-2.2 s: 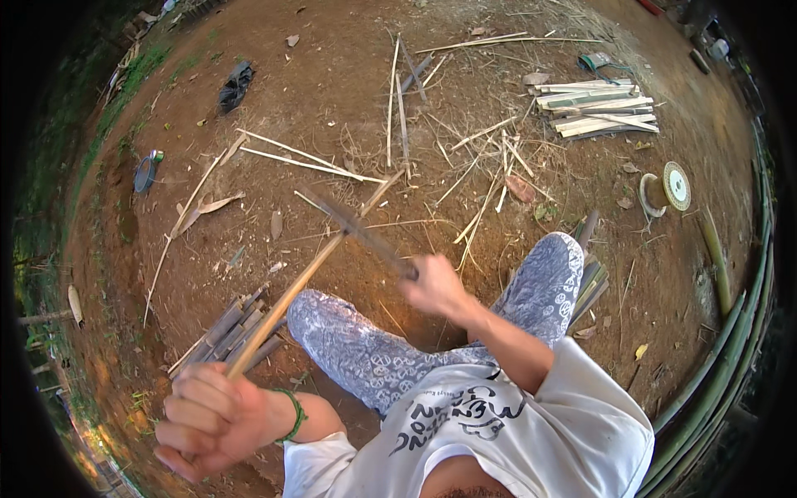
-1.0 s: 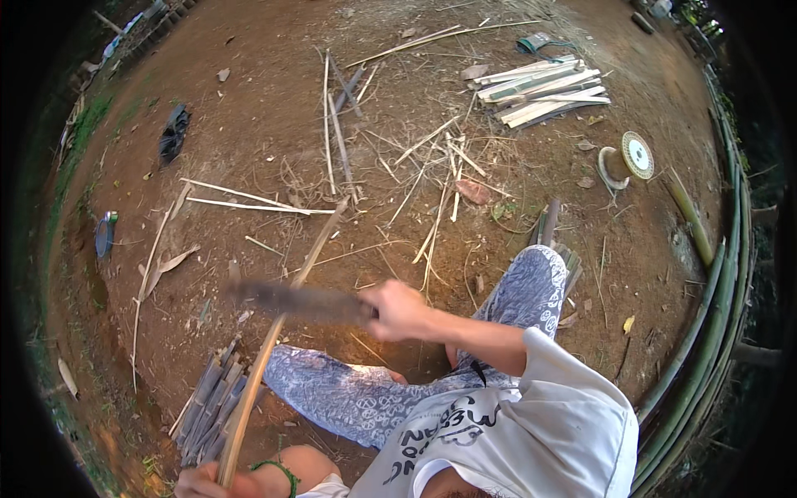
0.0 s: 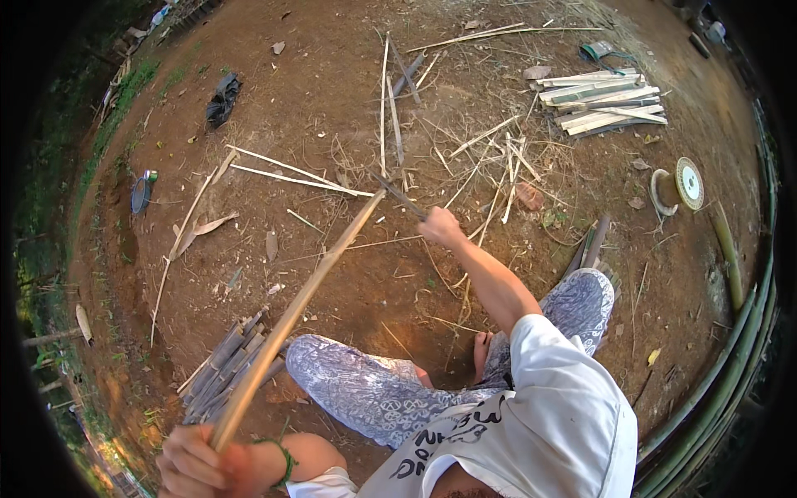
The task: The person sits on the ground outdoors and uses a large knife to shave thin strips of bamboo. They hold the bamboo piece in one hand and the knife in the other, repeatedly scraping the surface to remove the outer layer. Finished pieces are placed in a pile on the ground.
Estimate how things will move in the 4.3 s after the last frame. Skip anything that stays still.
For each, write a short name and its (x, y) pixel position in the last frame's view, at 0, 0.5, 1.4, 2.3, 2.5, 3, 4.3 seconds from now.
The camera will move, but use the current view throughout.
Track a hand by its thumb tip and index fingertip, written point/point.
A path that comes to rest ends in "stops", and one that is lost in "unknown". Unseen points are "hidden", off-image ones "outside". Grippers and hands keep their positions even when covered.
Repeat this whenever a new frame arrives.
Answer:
large knife with wooden handle: (403, 200) (403, 200) (318, 290) (376, 229) (323, 270) (393, 209) (350, 241)
wide tan bamboo strip: (314, 284) (265, 288) (252, 330) (259, 345) (260, 336) (261, 317) (227, 294)
left hand: outside (99, 445)/(140, 450) unknown
right hand: (423, 229)/(427, 228) (419, 231)/(424, 233) (369, 320)/(371, 313) (392, 270)/(396, 270) (375, 290)/(377, 283) (404, 241)/(406, 238) (371, 275)/(379, 277)

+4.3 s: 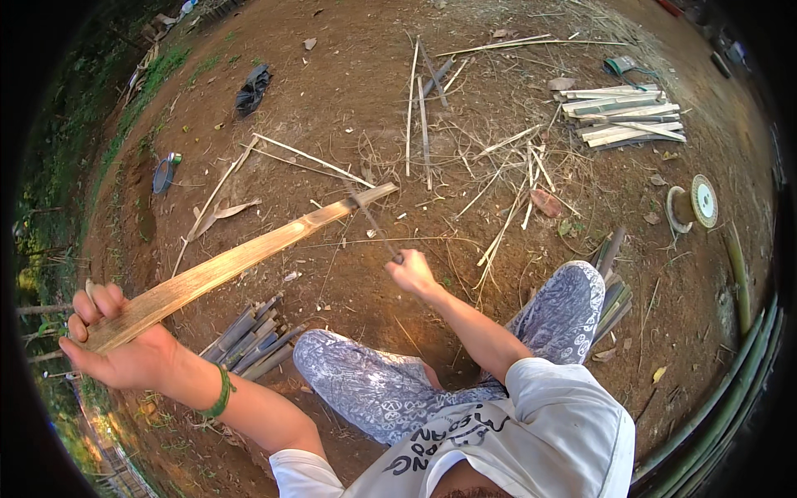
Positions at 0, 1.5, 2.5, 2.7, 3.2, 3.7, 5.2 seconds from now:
large knife with wooden handle: (376, 228) (420, 230) (446, 237) (437, 236) (435, 234) (450, 231) (414, 289)
wide tan bamboo strip: (255, 251) (271, 285) (276, 275) (269, 266) (279, 269) (256, 259) (233, 376)
right hand: (393, 263)/(400, 267) (429, 281)/(433, 281) (454, 264)/(460, 266) (453, 266)/(458, 268) (451, 263)/(457, 263) (462, 265)/(465, 269) (321, 323)/(316, 312)

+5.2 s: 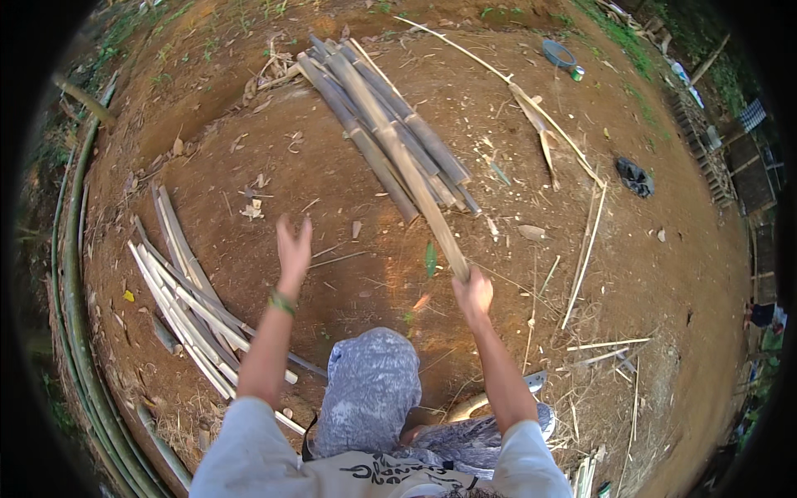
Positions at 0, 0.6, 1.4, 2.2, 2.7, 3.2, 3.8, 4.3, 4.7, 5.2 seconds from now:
wide tan bamboo strip: (398, 156) (394, 135) (394, 135) (394, 135) (394, 135) (394, 135) (394, 135) (394, 135) hidden hidden
long narrow grey-and-white bamboo strip: (230, 321) (230, 321) (240, 273) (378, 129) (377, 165) stops
short wide green bamboo strip: (205, 317) (205, 317) (208, 337) (216, 334) (269, 279) (300, 256) (319, 243) (375, 163) (380, 134) (543, 200)
grey-brown bamboo strip: (187, 255) (187, 255) (187, 255) (187, 255) (187, 255) (187, 255) (213, 284) (224, 303) (234, 301) hidden
left hand: (306, 223)/(282, 215) (310, 356)/(281, 361) (269, 371)/(277, 371) (281, 385)/(283, 383) (325, 343)/(319, 341) (278, 348)/(253, 352) (284, 339)/(291, 346) (294, 366)/(308, 371) (299, 368)/(311, 373) (373, 355)/(369, 358)
right hand: (457, 278)/(469, 271) (359, 262)/(358, 251) (340, 328)/(344, 323) (430, 201)/(430, 187) (374, 280)/(376, 275) (371, 325)/(384, 323) (383, 330)/(392, 330) (419, 233)/(429, 223) (417, 202)/(432, 191) (504, 318)/(514, 313)

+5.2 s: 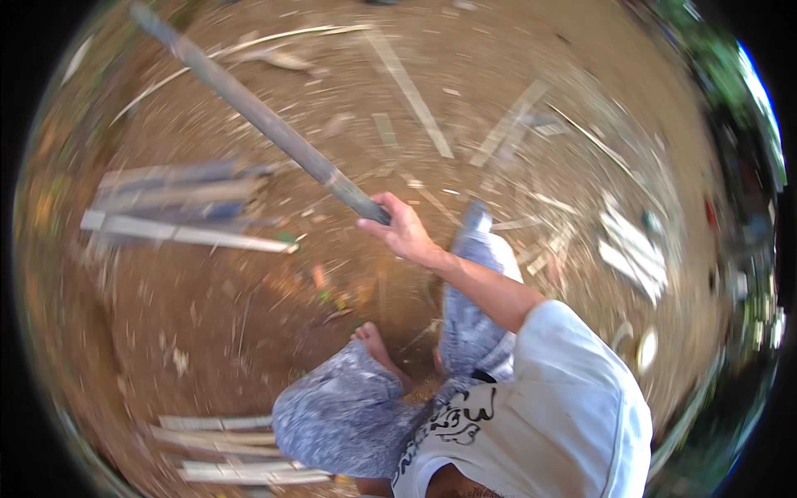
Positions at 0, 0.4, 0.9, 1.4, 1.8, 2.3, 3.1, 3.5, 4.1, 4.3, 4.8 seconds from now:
short wide green bamboo strip: (261, 118) (640, 226) (647, 298) (643, 286) (648, 289) (634, 272) (634, 272) (634, 272) (634, 272) (634, 272) hidden
left hand: (347, 344)/(349, 348) (362, 330)/(357, 329) (358, 334)/(350, 327) (364, 331)/(353, 321) (370, 331)/(357, 319) (374, 337)/(357, 324) (363, 342)/(342, 326) (364, 341)/(342, 327) (390, 335)/(369, 328) (373, 326)/(360, 330) (310, 327)/(296, 324)
right hand: (363, 221)/(370, 206) (579, 250)/(577, 255) (613, 289)/(607, 293) (611, 280)/(612, 279) (617, 272)/(619, 272) (533, 273)/(546, 268) (568, 251)/(577, 250) (568, 245)/(578, 245) (538, 242)/(545, 237) (549, 259)/(560, 264) (430, 199)/(423, 186)

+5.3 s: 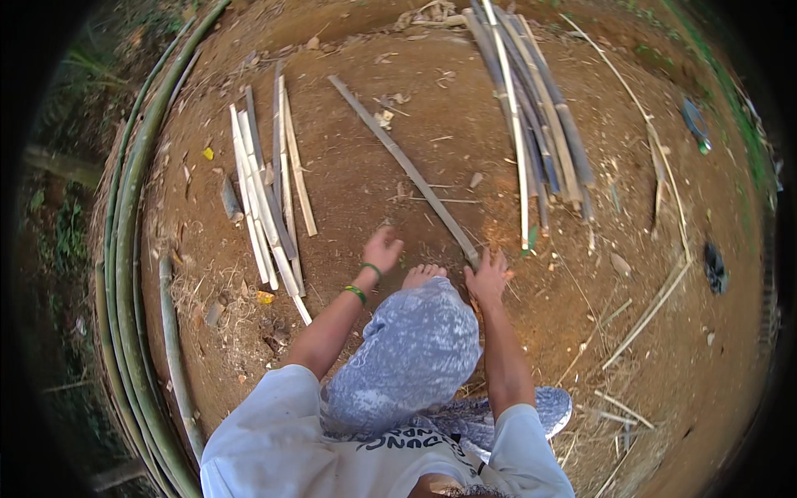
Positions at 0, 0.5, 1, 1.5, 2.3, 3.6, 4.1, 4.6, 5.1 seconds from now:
dark green bamboo strip: hidden (264, 193) (264, 193) (261, 187) (444, 125) (547, 104) (547, 104) hidden hidden
long grey-and-white bamboo strip: (268, 224) (268, 224) (268, 224) (268, 224) (268, 224) (270, 237) (239, 205) (445, 101) (529, 112)
grey bamboo strip with pale inner face: hidden hidden (256, 150) (256, 150) (256, 150) (256, 150) (256, 150) (256, 150) (289, 162)
left hand: (397, 244)/(386, 232) (311, 231)/(296, 230) (291, 248)/(269, 253) (290, 243)/(277, 248) (411, 182)/(396, 166) (296, 278)/(305, 281) (284, 255)/(301, 255) (406, 154)/(398, 149) (336, 198)/(327, 210)
right hand: (465, 269)/(486, 249) (470, 279)/(492, 263) (473, 279)/(494, 264) (474, 278)/(496, 264) (468, 205)/(471, 202) (494, 233)/(501, 227) (436, 250)/(434, 243) (473, 211)/(482, 206) (552, 206)/(560, 201)

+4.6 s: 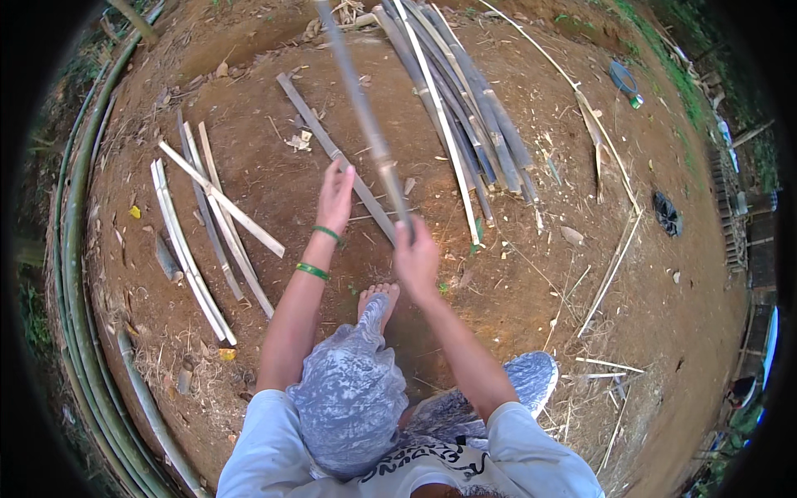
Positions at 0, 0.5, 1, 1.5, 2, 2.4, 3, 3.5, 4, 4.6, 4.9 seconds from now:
long grey-and-white bamboo strip: (369, 122) (462, 109) hidden hidden hidden hidden hidden hidden hidden hidden hidden
grey bamboo strip with pale inner face: (220, 199) (219, 200) (240, 203) (288, 208) (457, 131) (488, 99) (499, 107) (499, 107) hidden hidden hidden
slim green-backed bamboo strip: (224, 230) (224, 230) (224, 230) (224, 230) (217, 220) (229, 221) (348, 174) (339, 174) (309, 50) (644, 200) (612, 376)
left hand: (335, 177)/(325, 171) (272, 231)/(266, 245) (305, 231)/(306, 235) (307, 276)/(291, 270) (265, 305)/(246, 307) (276, 291)/(272, 302) (330, 247)/(351, 262) (322, 247)/(343, 264) (232, 246)/(241, 253) (492, 372)/(478, 344) (495, 405)/(510, 364)
right hand: (416, 224)/(424, 216) (496, 198)/(503, 192) (426, 220)/(431, 209) (380, 270)/(388, 264) (486, 216)/(491, 226) (510, 167)/(523, 160) (361, 253)/(355, 253) (420, 272)/(426, 263) (541, 299)/(544, 291) (474, 395)/(488, 394) (474, 395)/(488, 396)

